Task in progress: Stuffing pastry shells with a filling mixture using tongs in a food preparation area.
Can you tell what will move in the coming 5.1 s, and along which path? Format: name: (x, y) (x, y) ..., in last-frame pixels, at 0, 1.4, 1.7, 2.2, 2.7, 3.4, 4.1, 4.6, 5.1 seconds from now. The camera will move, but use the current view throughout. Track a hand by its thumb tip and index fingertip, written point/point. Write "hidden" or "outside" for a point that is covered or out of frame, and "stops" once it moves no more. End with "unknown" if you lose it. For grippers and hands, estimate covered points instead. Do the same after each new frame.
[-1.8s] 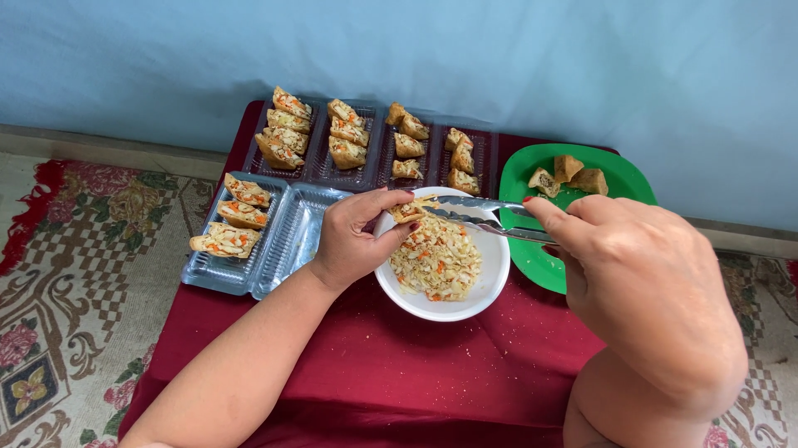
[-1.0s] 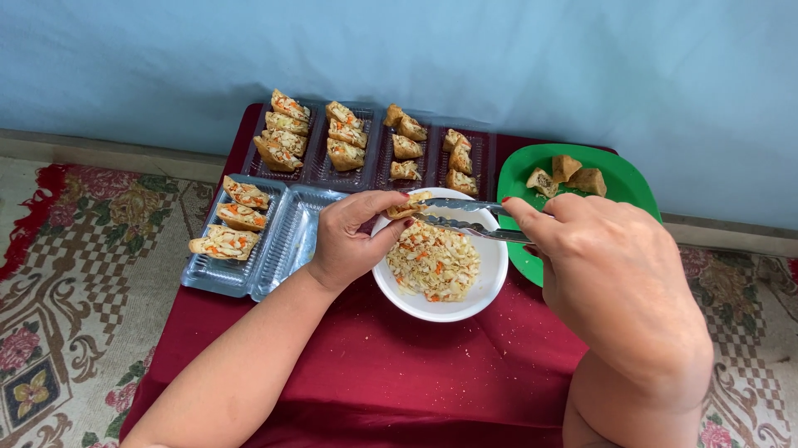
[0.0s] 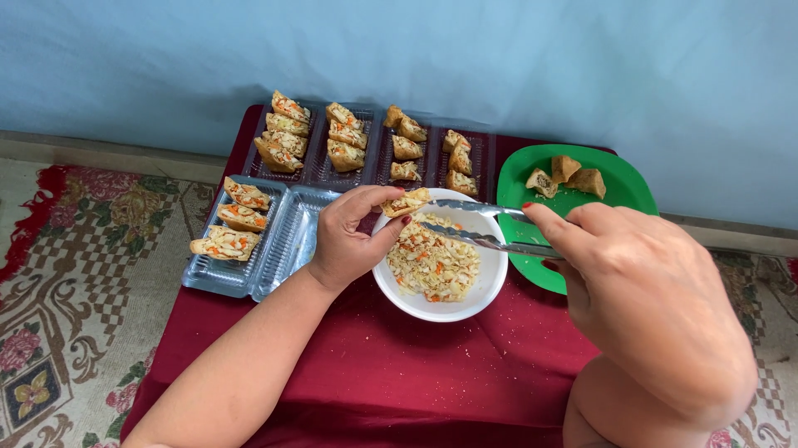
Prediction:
metal tongs: (504, 229) (530, 239) (484, 245) (480, 241) (477, 261) (498, 224) (482, 217) (492, 215) (507, 220)
left hand: (401, 222)/(399, 195) (399, 221)/(395, 178) (398, 220)/(394, 179) (397, 218)/(394, 178) (399, 219)/(396, 181) (400, 224)/(401, 190) (403, 227)/(403, 190) (402, 225)/(400, 200) (404, 226)/(403, 192)
right hand: (571, 256)/(537, 212) (605, 270)/(566, 223) (525, 260)/(508, 233) (522, 256)/(500, 229) (510, 268)/(501, 251) (571, 240)/(542, 215) (551, 238)/(511, 198) (564, 238)/(528, 201) (570, 244)/(530, 197)

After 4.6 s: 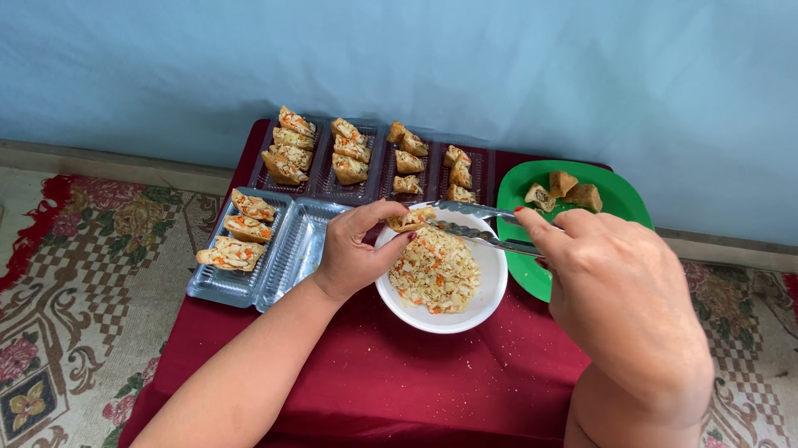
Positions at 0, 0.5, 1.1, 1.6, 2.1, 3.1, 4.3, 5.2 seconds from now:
metal tongs: (494, 228) (508, 232) (521, 243) (499, 264) (489, 266) (501, 230) (470, 279) (467, 255)
fried pastry shell: (410, 219) (410, 218) (410, 217) (408, 214) (409, 218) (407, 223) (395, 205) (393, 197)
left hand: (405, 237)/(404, 213) (407, 238)/(407, 205) (408, 236)/(406, 217) (405, 231)/(412, 208) (404, 238)/(410, 207) (406, 242)/(408, 201) (400, 220)/(391, 200) (395, 212)/(385, 194)
right hand: (562, 250)/(528, 215) (569, 256)/(530, 211) (576, 285)/(550, 227) (548, 278)/(532, 262) (531, 282)/(518, 257) (562, 250)/(533, 219) (513, 296)/(497, 276) (515, 272)/(500, 262)

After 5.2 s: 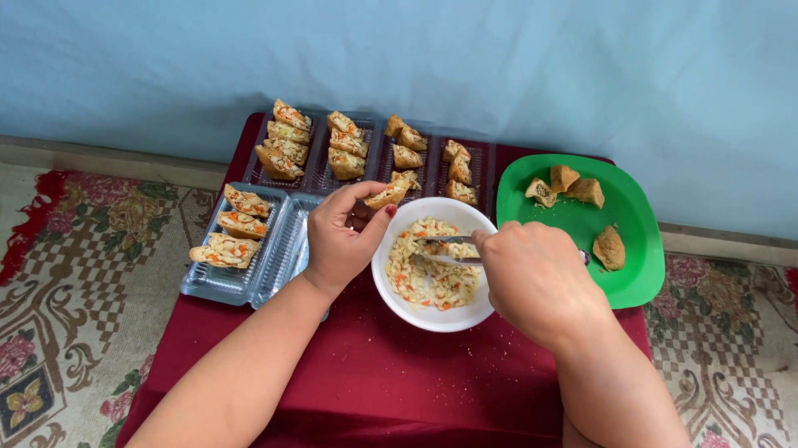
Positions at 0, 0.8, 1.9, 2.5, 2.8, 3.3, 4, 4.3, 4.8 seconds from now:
metal tongs: (464, 250) (468, 242) (494, 232) (477, 231) (479, 233) (484, 233) (493, 229) (512, 224) (511, 241)
fried pastry shell: (389, 192) (398, 203) (409, 220) (409, 221) (411, 221) stops
left hand: (392, 206)/(382, 188) (397, 222)/(390, 190) (402, 236)/(405, 209) (406, 238)/(405, 200) (403, 238)/(404, 198) (404, 239)/(400, 199) (405, 238)/(408, 208) (405, 235)/(405, 218) (409, 233)/(403, 223)
right hand: (512, 267)/(498, 257) (508, 252)/(500, 232) (565, 252)/(531, 221) (536, 258)/(505, 219) (538, 262)/(506, 220) (549, 274)/(518, 220) (546, 271)/(514, 209) (574, 271)/(545, 209) (577, 289)/(542, 232)

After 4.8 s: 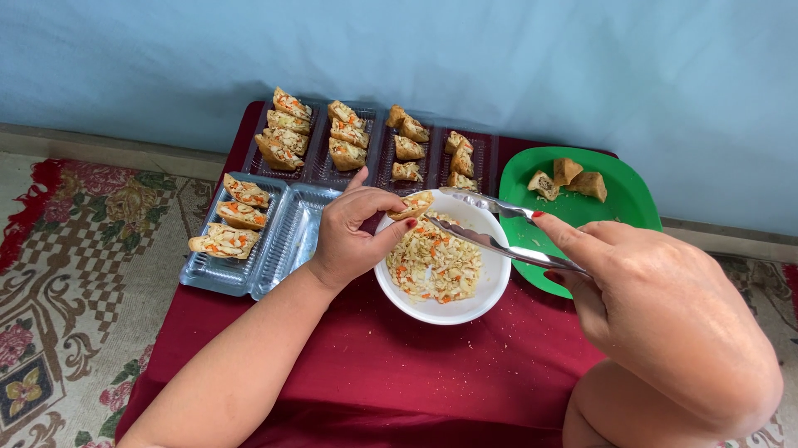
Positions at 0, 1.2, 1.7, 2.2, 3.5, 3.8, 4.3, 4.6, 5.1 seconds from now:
metal tongs: (514, 233) (454, 275) (488, 227) (505, 226) (499, 233) (488, 238) (485, 245) (491, 242) (475, 230)
left hand: (408, 224)/(403, 213) (402, 223)/(392, 208) (402, 227)/(395, 210) (404, 227)/(409, 199) (403, 223)/(412, 194) (400, 225)/(416, 207) (407, 229)/(410, 213) (408, 226)/(410, 206) (405, 231)/(396, 174)
right hand: (580, 281)/(545, 223) (503, 286)/(489, 266) (559, 259)/(525, 219) (580, 272)/(546, 213) (570, 269)/(533, 219) (552, 261)/(525, 238) (547, 267)/(519, 242) (560, 268)/(523, 228) (532, 255)/(501, 211)

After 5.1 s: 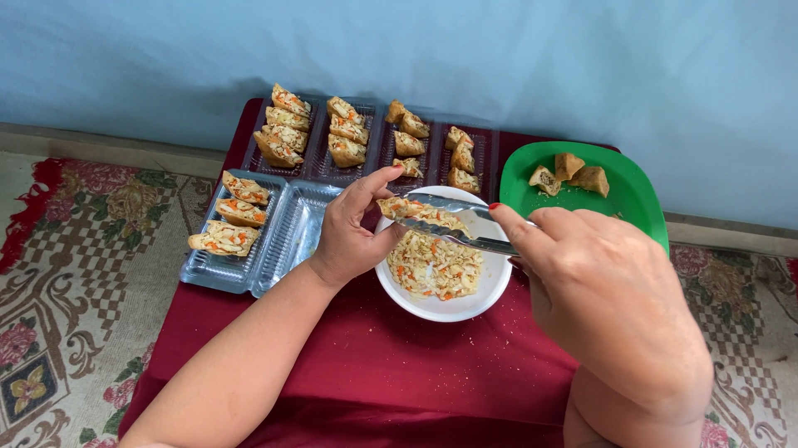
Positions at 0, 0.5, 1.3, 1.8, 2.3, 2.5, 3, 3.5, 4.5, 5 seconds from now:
metal tongs: (476, 227) (490, 228) (468, 234) (501, 227) (492, 235) (472, 240) (504, 230) (483, 224) (487, 250) (456, 251)
left hand: (407, 228)/(397, 171) (407, 227)/(401, 175) (397, 221)/(403, 187) (399, 221)/(404, 189) (400, 221)/(405, 191) stops
right hand: (534, 251)/(503, 208) (567, 266)/(523, 209) (517, 249)/(502, 230) (578, 259)/(545, 225) (558, 263)/(523, 234) (519, 257)/(503, 231) (577, 261)/(547, 230) (556, 252)/(518, 216) (540, 267)/(514, 235) (510, 261)/(483, 249)

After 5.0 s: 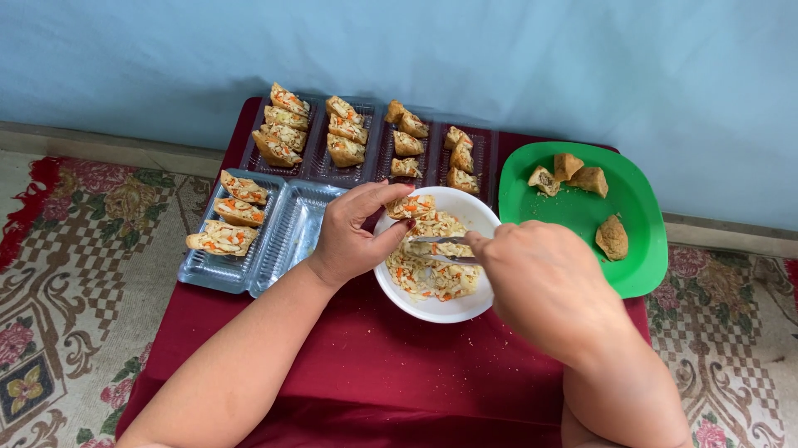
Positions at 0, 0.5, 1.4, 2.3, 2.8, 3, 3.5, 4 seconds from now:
metal tongs: (456, 250) (501, 226) (535, 265) (539, 284) stops
fried pastry shell: (409, 207) (411, 210) (411, 212) (427, 240) (425, 250) (423, 244) (418, 237) (425, 240)
left hand: (412, 220)/(410, 191) (404, 231)/(412, 188) (403, 231)/(411, 196) (419, 264)/(420, 202) (421, 277)/(419, 209) (416, 259)/(414, 208) (413, 254)/(415, 204) (410, 255)/(413, 215)
right hand: (509, 260)/(483, 249) (571, 257)/(536, 218) (610, 310)/(568, 250) (446, 248)/(445, 215) (428, 250)/(434, 236) (424, 250)/(430, 236) (431, 238)/(429, 229) (435, 241)/(431, 233)

